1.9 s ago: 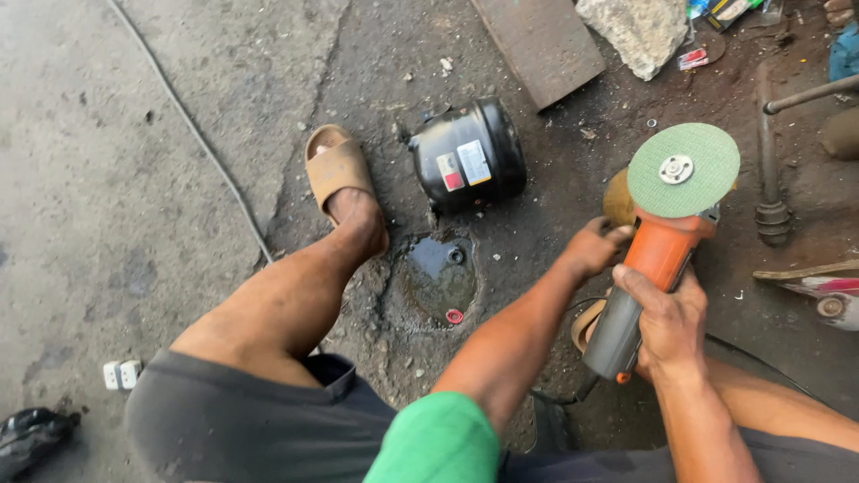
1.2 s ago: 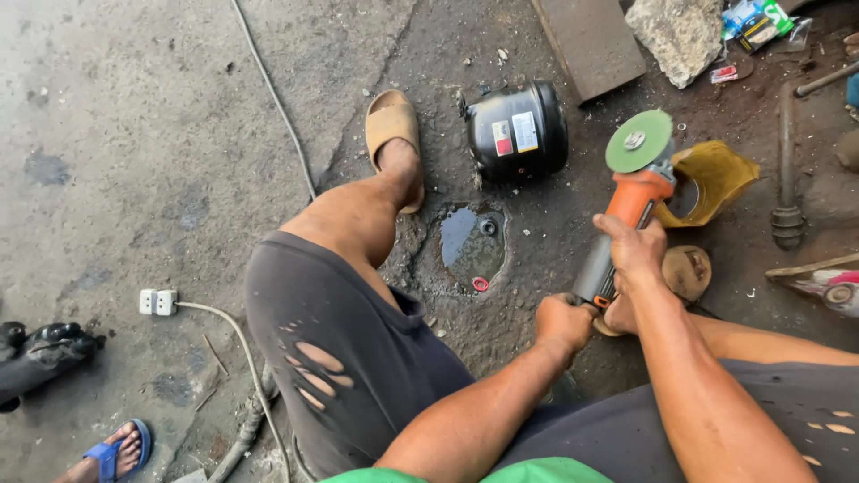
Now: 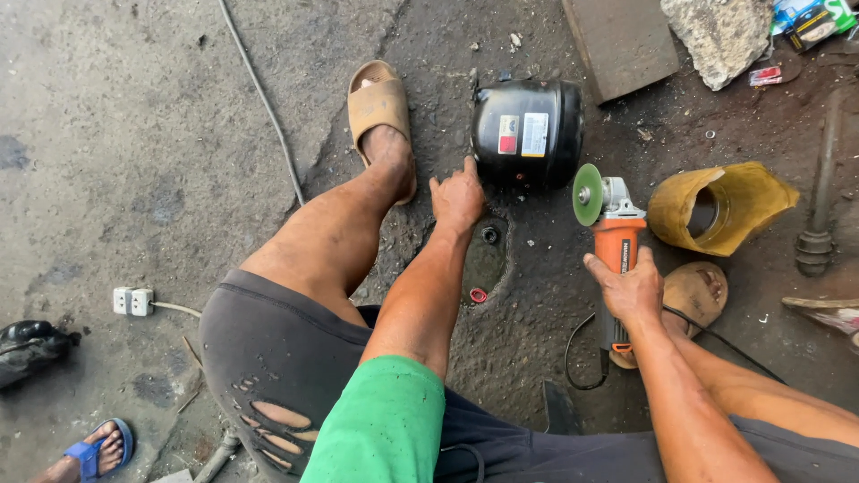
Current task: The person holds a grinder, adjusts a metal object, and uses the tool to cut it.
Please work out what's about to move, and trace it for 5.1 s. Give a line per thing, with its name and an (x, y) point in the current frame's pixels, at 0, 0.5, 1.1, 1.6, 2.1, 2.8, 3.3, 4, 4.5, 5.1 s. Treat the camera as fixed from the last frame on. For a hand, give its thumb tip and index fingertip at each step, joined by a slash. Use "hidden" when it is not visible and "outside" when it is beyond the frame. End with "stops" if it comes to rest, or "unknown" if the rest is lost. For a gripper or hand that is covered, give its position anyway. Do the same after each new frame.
left hand: (468, 184)/(466, 161) (492, 199)/(481, 182) (486, 167)/(451, 144) (379, 193)/(360, 176) (377, 188)/(366, 180) (374, 185)/(367, 183) stops

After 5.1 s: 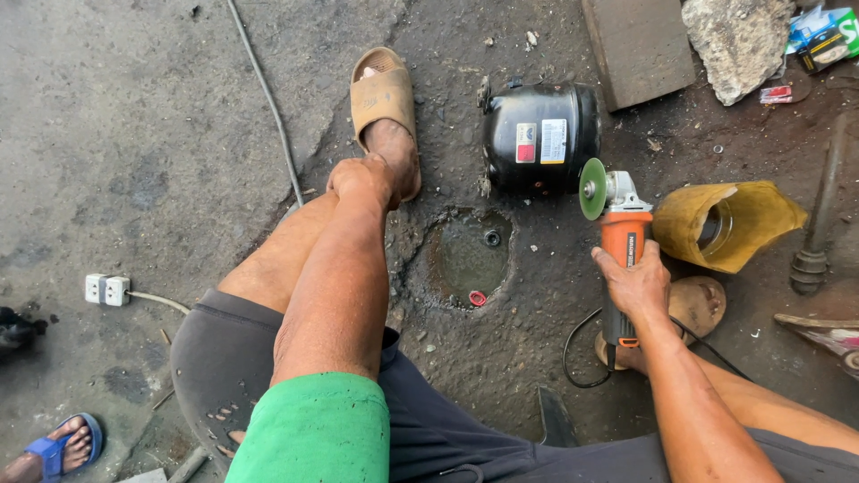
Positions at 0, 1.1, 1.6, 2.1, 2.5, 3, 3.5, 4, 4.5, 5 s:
orange angle grinder with green disc: (624, 247) (625, 240) stops
right hand: (597, 252)/(627, 255) (598, 247)/(629, 250) (601, 243)/(630, 243) (603, 239)/(632, 239) (600, 250)/(629, 249) (607, 237)/(636, 238) (602, 239)/(631, 241) stops

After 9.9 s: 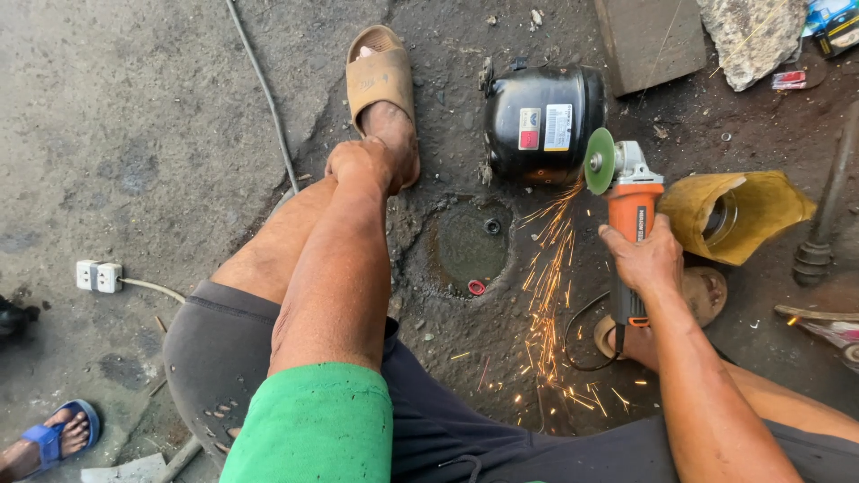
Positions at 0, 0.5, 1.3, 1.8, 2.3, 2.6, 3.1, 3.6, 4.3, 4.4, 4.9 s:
left hand: (380, 153)/(371, 159) (391, 151)/(377, 151) (502, 163)/(487, 160) (504, 169)/(485, 160) (505, 163)/(485, 165) (504, 161)/(484, 165) (504, 162)/(485, 164) (505, 163)/(484, 165) stops

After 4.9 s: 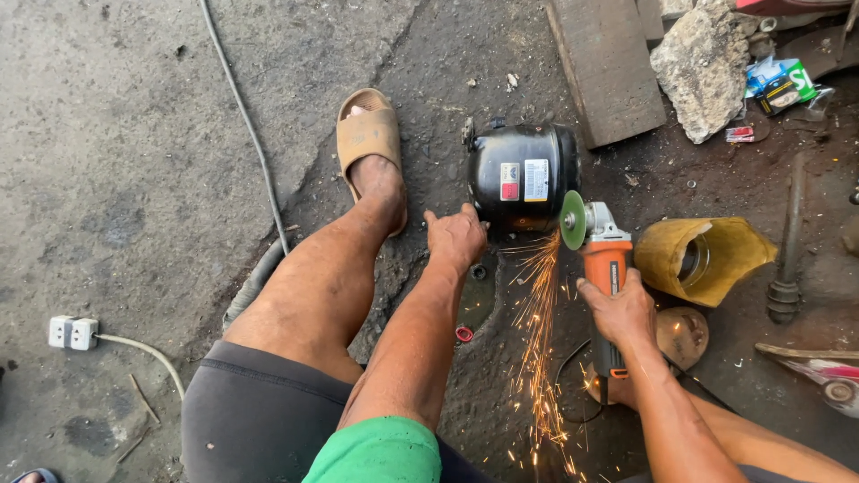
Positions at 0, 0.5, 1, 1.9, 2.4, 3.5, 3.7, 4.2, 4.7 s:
left hand: (488, 221)/(469, 226) (487, 223)/(469, 226) (487, 223)/(469, 226) (508, 212)/(470, 216) (509, 203)/(472, 210) stops

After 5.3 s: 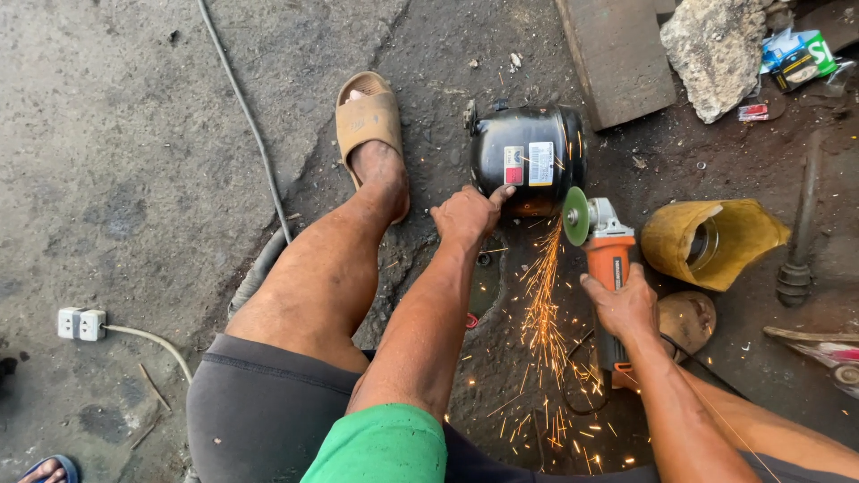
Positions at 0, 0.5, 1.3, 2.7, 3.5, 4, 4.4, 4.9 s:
orange angle grinder with green disc: (609, 271) (608, 276) (609, 273) (610, 267) (621, 242) (621, 246) (623, 237) (624, 225)
right hand: (591, 279)/(617, 279) (587, 287)/(617, 287) (587, 283)/(616, 282) (586, 279)/(615, 278) (604, 249)/(631, 250) (595, 255)/(625, 258) (598, 247)/(625, 250) (601, 236)/(626, 240)

